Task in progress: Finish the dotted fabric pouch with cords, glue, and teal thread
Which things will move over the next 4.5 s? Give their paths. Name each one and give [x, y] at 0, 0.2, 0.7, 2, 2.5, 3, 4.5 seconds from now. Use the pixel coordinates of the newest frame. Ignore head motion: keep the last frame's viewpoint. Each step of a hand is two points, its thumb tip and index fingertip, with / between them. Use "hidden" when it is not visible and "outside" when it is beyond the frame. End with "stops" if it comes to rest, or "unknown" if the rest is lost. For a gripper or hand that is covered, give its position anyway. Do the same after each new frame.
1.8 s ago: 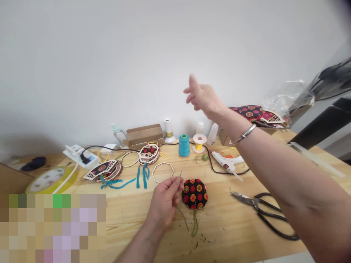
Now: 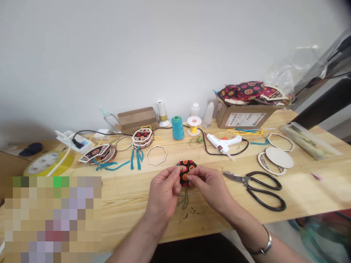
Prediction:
left hand: [182, 166]/[184, 168] [178, 166]/[180, 166] [190, 177]/[191, 179] [186, 176]/[187, 177] [184, 170]/[186, 168] [189, 170]/[190, 167] [194, 170]/[195, 168]
right hand: [188, 176]/[185, 177] [192, 169]/[192, 173] [194, 167]/[193, 171] [194, 177]/[187, 175] [198, 169]/[195, 173] [189, 174]/[186, 179] [191, 169]/[193, 170]

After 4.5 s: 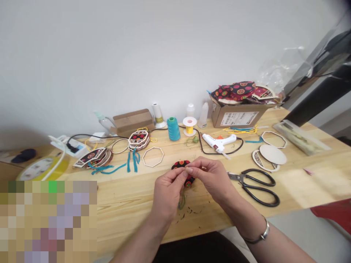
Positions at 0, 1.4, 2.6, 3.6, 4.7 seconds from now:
needle with teal thread: [182, 191] [181, 188] [180, 191] [172, 183] [164, 177]
left hand: [189, 170]/[191, 169] [186, 174]/[198, 185] [181, 165]/[182, 166] [172, 158]/[175, 163] [164, 152]/[168, 155]
right hand: [186, 169]/[188, 171] [190, 173]/[189, 179] [187, 217]/[183, 225] [187, 110]/[175, 123] [185, 93]/[178, 103]

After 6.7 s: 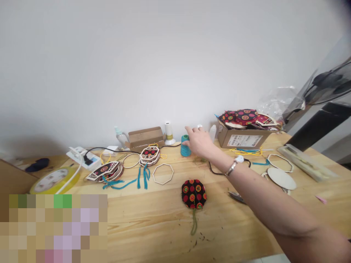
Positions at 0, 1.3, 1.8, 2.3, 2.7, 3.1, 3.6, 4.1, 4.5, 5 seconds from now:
large black-handled scissors: [240, 199] [240, 199] [261, 207] [275, 229] [242, 245] [233, 245] [226, 239] [254, 255] [276, 216] [276, 215]
needle with teal thread: hidden [199, 240] [193, 252] [193, 250] [189, 247] [193, 252] [190, 253] [183, 242] [183, 242] [193, 243]
right hand: [184, 140]/[187, 132] [218, 104]/[212, 120] [287, 219]/[267, 203] [262, 241]/[264, 240] outside/[243, 260] outside [221, 250]/outside outside/[261, 257] [285, 221]/[283, 221] [199, 235]/[195, 218]

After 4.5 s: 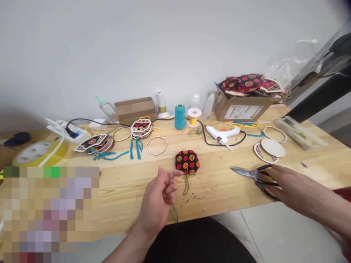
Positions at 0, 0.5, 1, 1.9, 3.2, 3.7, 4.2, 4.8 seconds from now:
needle with teal thread: [173, 201] [182, 201] [184, 199] [189, 195] [199, 196] [187, 197] [188, 200] [189, 199]
left hand: [164, 167]/[181, 173] [163, 177]/[187, 167] [172, 177]/[191, 170] [192, 175]/[195, 182] [202, 170]/[203, 179] [189, 173]/[192, 179] [191, 178]/[194, 186] [191, 174]/[196, 180]
right hand: [267, 181]/[265, 181] [188, 194]/[185, 182] [188, 186]/[194, 192] [210, 172]/[207, 177] [210, 164]/[210, 171] [206, 168]/[202, 171] [197, 166]/[198, 175] [196, 174]/[195, 179]

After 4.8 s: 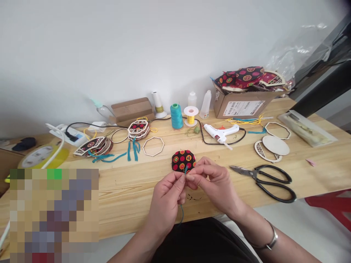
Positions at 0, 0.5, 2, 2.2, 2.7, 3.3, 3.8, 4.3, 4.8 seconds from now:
needle with teal thread: [182, 203] [181, 203] [180, 206] [180, 206] [197, 172] [190, 185] [183, 198] [182, 200] [181, 196]
left hand: [185, 176]/[189, 183] [186, 178]/[188, 185] [190, 180]/[187, 196] [190, 181]/[190, 195] [181, 175]/[187, 172] [188, 185]/[196, 202] [186, 178]/[189, 184] [184, 177]/[187, 180] [183, 177]/[186, 181]
right hand: [189, 177]/[187, 181] [189, 170]/[191, 177] [190, 178]/[190, 176] [191, 176]/[193, 178] [213, 165]/[217, 169] [194, 205]/[192, 214] [192, 241]/[185, 250] [190, 250]/[183, 261] [188, 244]/[186, 247]

